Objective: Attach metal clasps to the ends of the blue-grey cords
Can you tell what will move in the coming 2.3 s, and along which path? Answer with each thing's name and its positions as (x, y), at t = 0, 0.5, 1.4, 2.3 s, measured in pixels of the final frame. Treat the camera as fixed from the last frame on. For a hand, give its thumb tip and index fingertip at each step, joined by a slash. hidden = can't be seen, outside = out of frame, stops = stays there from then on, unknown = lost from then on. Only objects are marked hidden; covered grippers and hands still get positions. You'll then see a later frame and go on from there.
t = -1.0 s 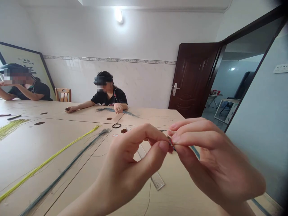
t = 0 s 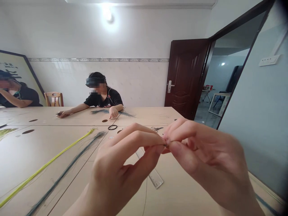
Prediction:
left hand: (155, 146)/(167, 151) (162, 151)/(174, 157) (161, 150)/(170, 156) (154, 149)/(167, 153)
right hand: (169, 143)/(169, 151) (171, 149)/(179, 162) (173, 148)/(177, 158) (170, 151)/(176, 158)

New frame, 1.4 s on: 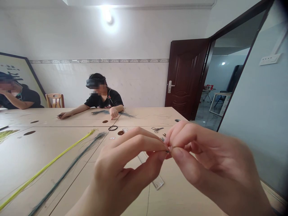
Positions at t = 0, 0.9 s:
left hand: (160, 152)/(169, 158) (153, 151)/(166, 155)

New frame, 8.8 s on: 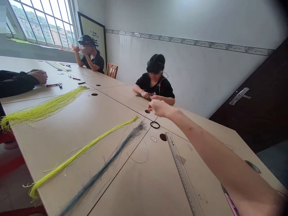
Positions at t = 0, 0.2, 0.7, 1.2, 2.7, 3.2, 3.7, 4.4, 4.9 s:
blue-grey cord with metal clasp: (154, 122) (150, 129) (150, 126) (140, 130) hidden hidden hidden hidden hidden
right hand: (149, 111)/(149, 109) (151, 118)/(152, 115) (152, 120)/(152, 119) (153, 117)/(154, 114) unknown

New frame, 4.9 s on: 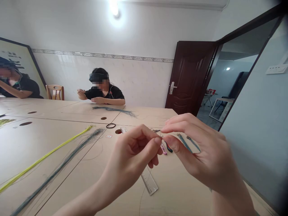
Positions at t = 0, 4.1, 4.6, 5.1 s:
blue-grey cord with metal clasp: (145, 186) outside (131, 188) (131, 196)
left hand: (161, 138)/(159, 150) (135, 135)/(128, 146) (134, 133)/(133, 145) (136, 142)/(139, 159)
right hand: (167, 138)/(164, 136) (253, 180)/(261, 177) (203, 161)/(215, 142) (203, 160)/(193, 150)

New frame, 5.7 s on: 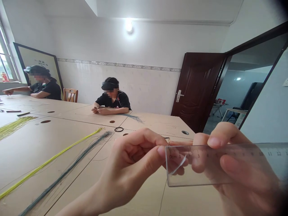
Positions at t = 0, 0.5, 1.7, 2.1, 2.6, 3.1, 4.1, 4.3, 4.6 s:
clear plastic ruler: (230, 164) (230, 164) (144, 159) (144, 164) stops
blue-grey cord with metal clasp: (165, 186) (166, 186) (137, 162) (142, 167) (145, 166) (144, 166) (143, 165) stops
left hand: (168, 149)/(178, 161) (167, 151)/(177, 164) (141, 146)/(141, 151) (144, 150)/(144, 156) (146, 153)/(146, 158) (146, 152)/(145, 159) (145, 151)/(144, 158) stops
right hand: (217, 150)/(218, 150) (221, 149)/(221, 151) (142, 168)/(145, 171) (145, 151)/(146, 153) (145, 151)/(146, 153) (145, 150)/(147, 153) (145, 152)/(147, 153) (145, 153)/(147, 153) (143, 154)/(145, 153)

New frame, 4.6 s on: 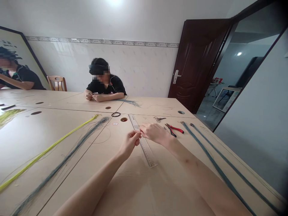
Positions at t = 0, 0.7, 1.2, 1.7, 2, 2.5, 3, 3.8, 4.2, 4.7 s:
small metal scissors: (159, 119) (159, 119) (152, 122) (145, 126) (144, 126) (139, 135) (150, 141) (142, 148) stops
blue-grey cord with metal clasp: (140, 143) (135, 141) (133, 140) (132, 140) (134, 141) (138, 142) (141, 153) (136, 163) stops
left hand: (141, 131)/(141, 137) (136, 128)/(136, 133) (134, 127)/(135, 132) (133, 127)/(134, 132) (135, 128)/(135, 134) (140, 130)/(141, 133) (142, 136)/(143, 141) (140, 139)/(142, 144) stops
right hand: (141, 134)/(142, 132) (167, 132)/(169, 132) unknown

